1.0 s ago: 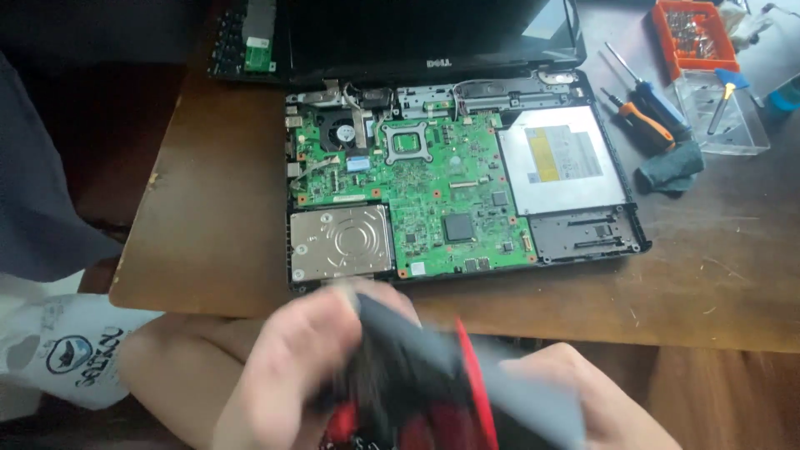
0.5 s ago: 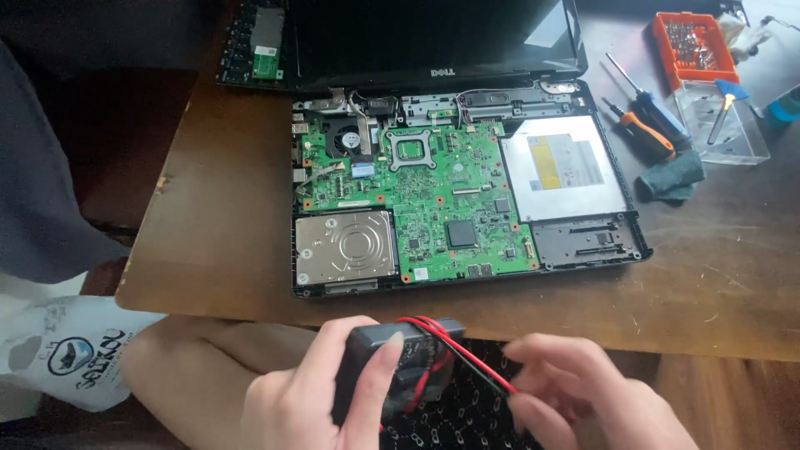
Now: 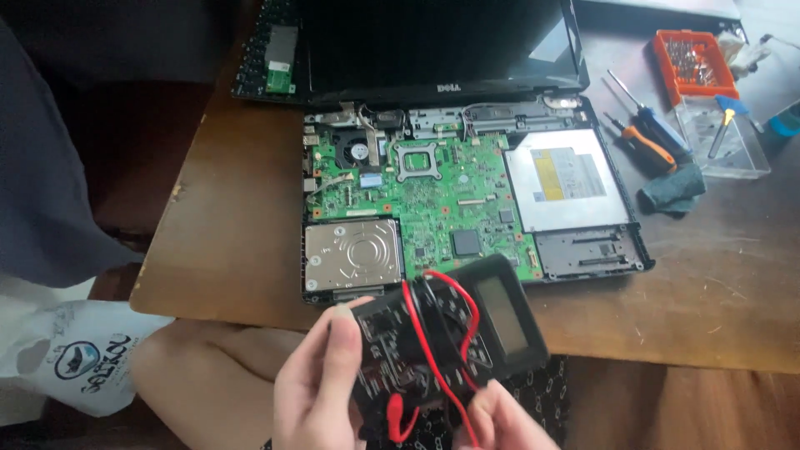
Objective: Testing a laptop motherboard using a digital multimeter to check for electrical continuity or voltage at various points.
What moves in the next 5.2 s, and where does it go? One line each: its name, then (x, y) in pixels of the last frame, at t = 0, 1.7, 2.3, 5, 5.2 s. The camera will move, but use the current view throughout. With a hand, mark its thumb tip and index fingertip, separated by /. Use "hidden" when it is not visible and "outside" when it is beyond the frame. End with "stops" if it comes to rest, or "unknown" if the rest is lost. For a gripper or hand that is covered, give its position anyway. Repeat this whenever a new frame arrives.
black digital multimeter with red and black leads: (444, 340) (440, 414) (537, 246) hidden hidden
left hand: (384, 327)/(384, 291) (487, 419)/(499, 376) (588, 259)/(576, 214) unknown
right hand: (471, 412)/(476, 391) (489, 414)/(517, 420) (591, 280)/(616, 207) unknown

